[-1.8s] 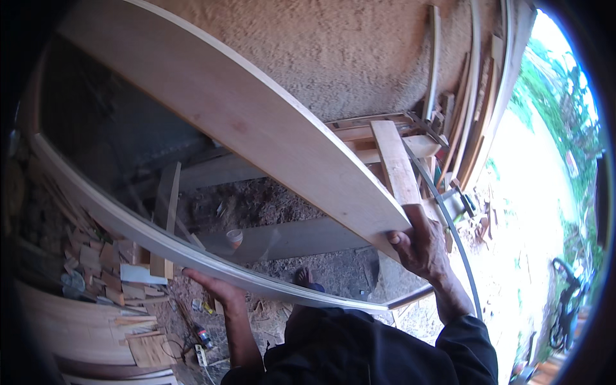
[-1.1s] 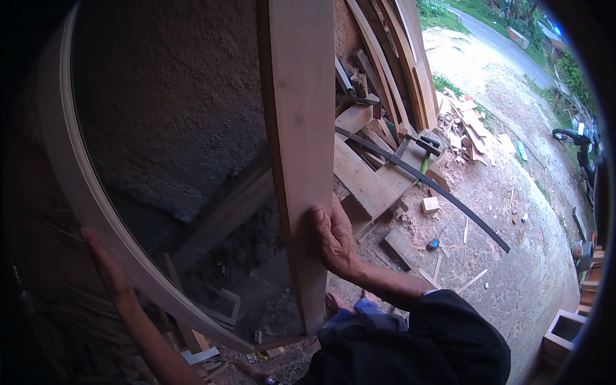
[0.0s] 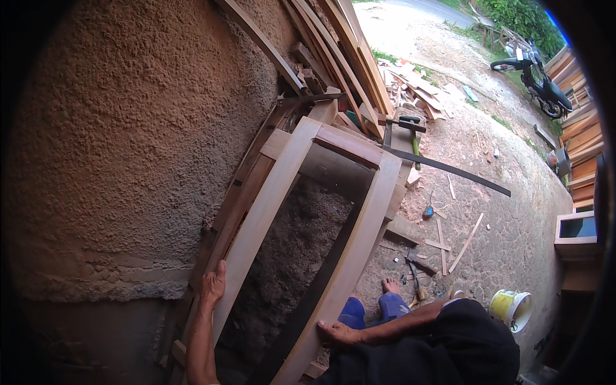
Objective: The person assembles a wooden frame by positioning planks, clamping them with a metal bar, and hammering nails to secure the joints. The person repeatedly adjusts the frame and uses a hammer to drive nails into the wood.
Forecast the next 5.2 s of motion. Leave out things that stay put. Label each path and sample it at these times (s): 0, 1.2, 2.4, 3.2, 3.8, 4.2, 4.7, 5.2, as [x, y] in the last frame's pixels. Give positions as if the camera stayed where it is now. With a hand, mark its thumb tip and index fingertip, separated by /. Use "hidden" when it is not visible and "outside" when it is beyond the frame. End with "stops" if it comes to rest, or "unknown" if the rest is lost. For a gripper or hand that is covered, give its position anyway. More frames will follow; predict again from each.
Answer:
wooden frame with glass pane: [279, 279] [291, 261] [303, 209] [303, 209] [315, 213] [316, 218] [314, 226] [297, 248]
long metal bar clamp: [389, 150] [389, 150] [389, 170] [383, 165] [379, 168] stops
hammer with green handle: [415, 141] [415, 141] [415, 136] [415, 113] [350, 133] [351, 133] [351, 137] [400, 115]
left hand: [222, 260]/[218, 278] [241, 238]/[237, 251] [391, 153]/[383, 152] [345, 130]/[340, 134] [301, 154]/[295, 162] stops
right hand: [318, 321]/[314, 327] [340, 307]/[342, 310] [413, 151]/[421, 150] [419, 128]/[415, 125] [359, 136]/[351, 128] [361, 133]/[354, 127] [360, 140]/[353, 135] [402, 123]/[402, 116]

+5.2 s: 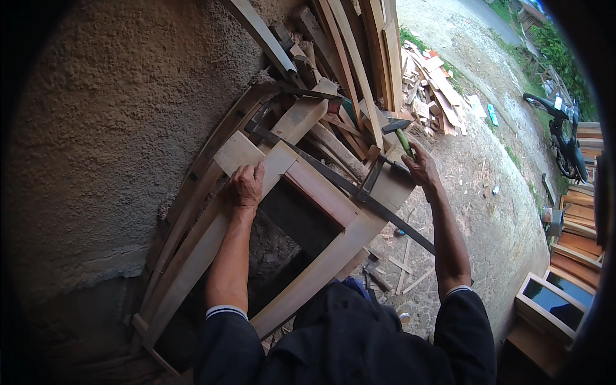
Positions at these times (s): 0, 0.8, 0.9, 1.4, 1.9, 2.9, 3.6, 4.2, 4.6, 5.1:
long metal bar clamp: [361, 195] [361, 195] [361, 195] [355, 191] [356, 187] [349, 215] [330, 244] [338, 265] [334, 262] [339, 272]
hammer with green handle: [404, 142] [411, 155] [417, 160] stops
left hand: [260, 164]/[253, 172] [258, 164]/[251, 172] [258, 164]/[251, 171] [310, 227]/[309, 224] [366, 261]/[364, 262] [343, 243]/[362, 237] [332, 246]/[343, 243] [345, 265]/[352, 269] [345, 265]/[353, 265] [350, 277]/[362, 276]
right hand: [402, 157]/[406, 145] [421, 168]/[419, 153] [426, 168]/[428, 155] [400, 230]/[405, 237] [403, 232]/[413, 239] [403, 270]/[414, 273] [389, 305]/[401, 307] [386, 313]/[396, 314] [379, 307]/[388, 308] [382, 315]/[391, 317]

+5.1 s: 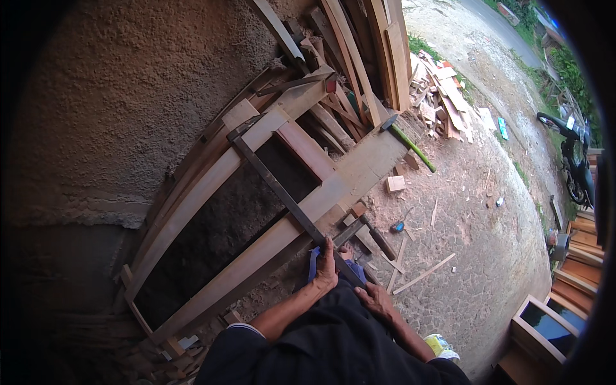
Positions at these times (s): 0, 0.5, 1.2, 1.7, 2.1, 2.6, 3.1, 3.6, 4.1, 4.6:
long metal bar clamp: [320, 240] [308, 227] [307, 226] [306, 227] [306, 227] [308, 228] [314, 237] stops
left hand: [327, 238]/[341, 244] [309, 223]/[324, 231] [307, 224]/[323, 236] [304, 224]/[322, 238] [305, 224]/[323, 236] [310, 224]/[324, 242] [372, 194]/[358, 192] [376, 154]/[380, 155] [380, 144]/[380, 147] [374, 181]/[366, 176]
right hand: [356, 289]/[368, 296] [357, 289]/[366, 296] [362, 292]/[368, 298] [376, 260]/[386, 249] [383, 244]/[379, 243] [377, 243]/[375, 242] [365, 238]/[374, 232] [362, 241]/[370, 234] stops

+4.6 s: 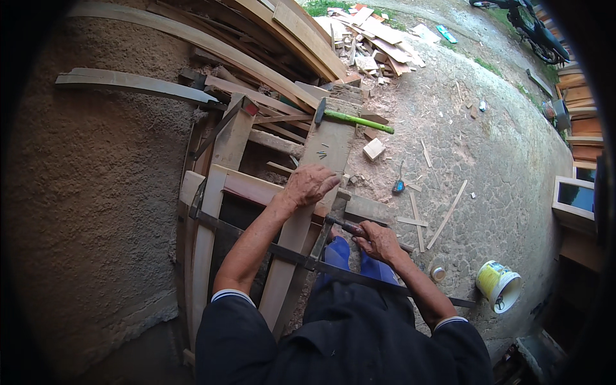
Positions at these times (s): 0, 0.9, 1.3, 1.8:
left hand: [335, 180]/[328, 177] [347, 206]/[332, 210] [348, 206]/[333, 210] [245, 169]/[235, 160]

